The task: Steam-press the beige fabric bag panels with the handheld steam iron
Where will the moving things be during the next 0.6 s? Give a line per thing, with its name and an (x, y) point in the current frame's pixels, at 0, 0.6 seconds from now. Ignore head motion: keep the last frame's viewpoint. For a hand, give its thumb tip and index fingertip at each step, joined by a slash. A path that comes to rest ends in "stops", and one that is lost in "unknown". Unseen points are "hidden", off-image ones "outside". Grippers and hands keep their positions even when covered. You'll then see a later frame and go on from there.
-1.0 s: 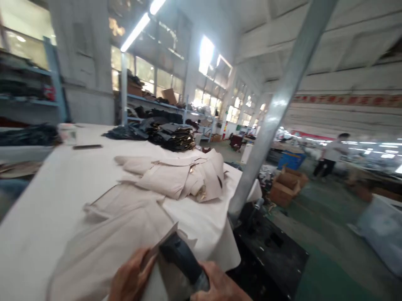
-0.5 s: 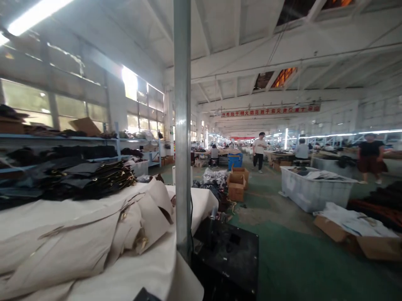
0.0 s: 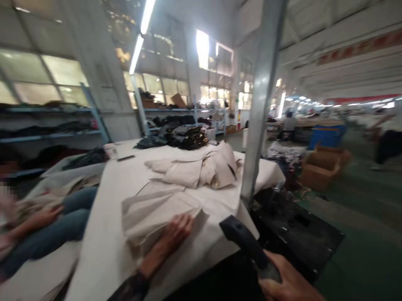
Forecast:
black handheld steam iron: (248, 245) (218, 247)
beige bag panel with flap: (160, 219) (159, 229)
left hand: (185, 230)/(192, 227) (187, 248)/(189, 234)
right hand: (261, 283)/(256, 275) (228, 276)/(228, 275)

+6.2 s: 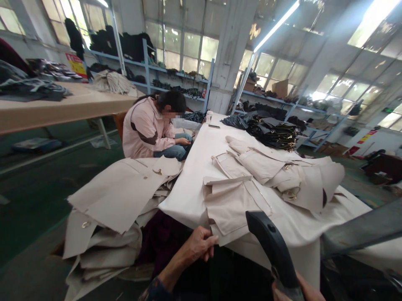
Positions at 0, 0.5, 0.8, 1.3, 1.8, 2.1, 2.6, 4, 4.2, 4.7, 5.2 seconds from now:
black handheld steam iron: hidden hidden hidden (242, 224) (279, 224) (275, 226) (265, 219) (278, 234) (305, 234) (304, 251) (304, 266)
beige bag panel with flap: (234, 207) (239, 204) (241, 218) (246, 228) (226, 217) (231, 228) (232, 236) (235, 252) (233, 234) (244, 170) (234, 196)
left hand: (216, 232)/(212, 246) (213, 183)/(210, 187) (215, 187)/(214, 195) (217, 199)/(219, 203) (206, 182)/(205, 186) (230, 191)/(230, 186) (242, 204)/(240, 207) (244, 221)/(244, 217) (239, 196)/(237, 194) (259, 185)/(274, 183) (230, 229)/(234, 224)

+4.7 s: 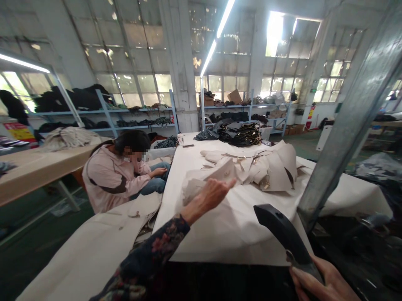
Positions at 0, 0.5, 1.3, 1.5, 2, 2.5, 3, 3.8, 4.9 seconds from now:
black handheld steam iron: (271, 232) (277, 246) (240, 217) (251, 212) (235, 217) (245, 204) (229, 214) (207, 217) (260, 233)
beige bag panel with flap: (207, 181) (212, 205) (202, 202) (202, 202) (201, 200) (203, 196) (194, 199) (186, 199) (195, 206)
left hand: (223, 189)/(235, 182) (217, 243)/(220, 235) (204, 247)/(212, 234) (204, 246)/(212, 234) (210, 242)/(213, 236) (216, 218)/(218, 214) (213, 228)/(217, 225) (199, 243)/(203, 246) (222, 232)/(229, 226)

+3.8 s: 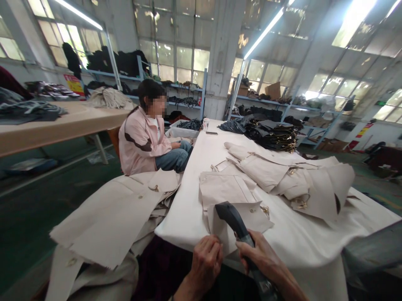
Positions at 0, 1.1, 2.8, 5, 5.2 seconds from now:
black handheld steam iron: (236, 224) (312, 277) hidden hidden hidden
beige bag panel with flap: (229, 203) (242, 217) hidden (195, 146) (195, 146)
beige bag panel with flap: (229, 168) (229, 168) (229, 168) (241, 214) (242, 212)
left hand: (218, 246)/(222, 251) (245, 243)/(254, 239) unknown
right hand: (236, 240)/(240, 246) outside unknown

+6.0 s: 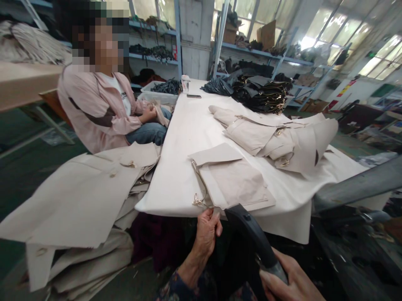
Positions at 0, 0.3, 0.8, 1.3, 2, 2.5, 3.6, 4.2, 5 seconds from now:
black handheld steam iron: (256, 238) (250, 231) (250, 218) (217, 196) (219, 199) (261, 195) (307, 236) (350, 290) outside
beige bag panel with flap: (229, 179) (221, 179) (224, 183) (228, 186) (238, 193) (231, 206) (249, 223) (267, 253) (260, 192)
left hand: (221, 209)/(222, 213) (223, 215)/(225, 225) (192, 178)/(193, 176) (194, 175)/(192, 182) (199, 178)/(197, 186) (200, 186)/(199, 184) (218, 193)/(221, 188) (250, 213)/(258, 195) (249, 206)/(268, 197)
right hand: (257, 267)/(261, 275) (254, 259)/(259, 270) (251, 243)/(259, 257) (220, 217)/(225, 225) (220, 214)/(224, 220) (259, 212)/(262, 224) (312, 269)/(309, 288) outside outside

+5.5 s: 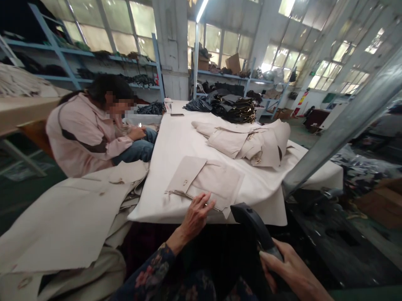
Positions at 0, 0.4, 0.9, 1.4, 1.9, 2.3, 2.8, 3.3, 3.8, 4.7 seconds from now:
black handheld steam iron: (256, 229) (245, 214) (249, 217) (238, 203) (238, 193) (221, 184) (223, 181) (229, 188) (233, 178) (225, 183)
beige bag panel with flap: (206, 184) (205, 182) (205, 181) (206, 172) (205, 168) (201, 165) stops
left hand: (204, 209)/(216, 201) (205, 207)/(216, 200) (206, 205)/(216, 199) (205, 192)/(211, 190) (194, 184)/(203, 183) (192, 184)/(203, 183) (192, 185)/(203, 183) (194, 184)/(203, 183) stops
right hand: (258, 251)/(266, 265) (245, 225)/(249, 237) (253, 235)/(258, 245) (245, 220)/(249, 224) (244, 207)/(251, 215) (226, 195)/(232, 202) (229, 191)/(234, 197) (235, 199)/(239, 204) (236, 189)/(245, 197) (229, 192)/(236, 198)

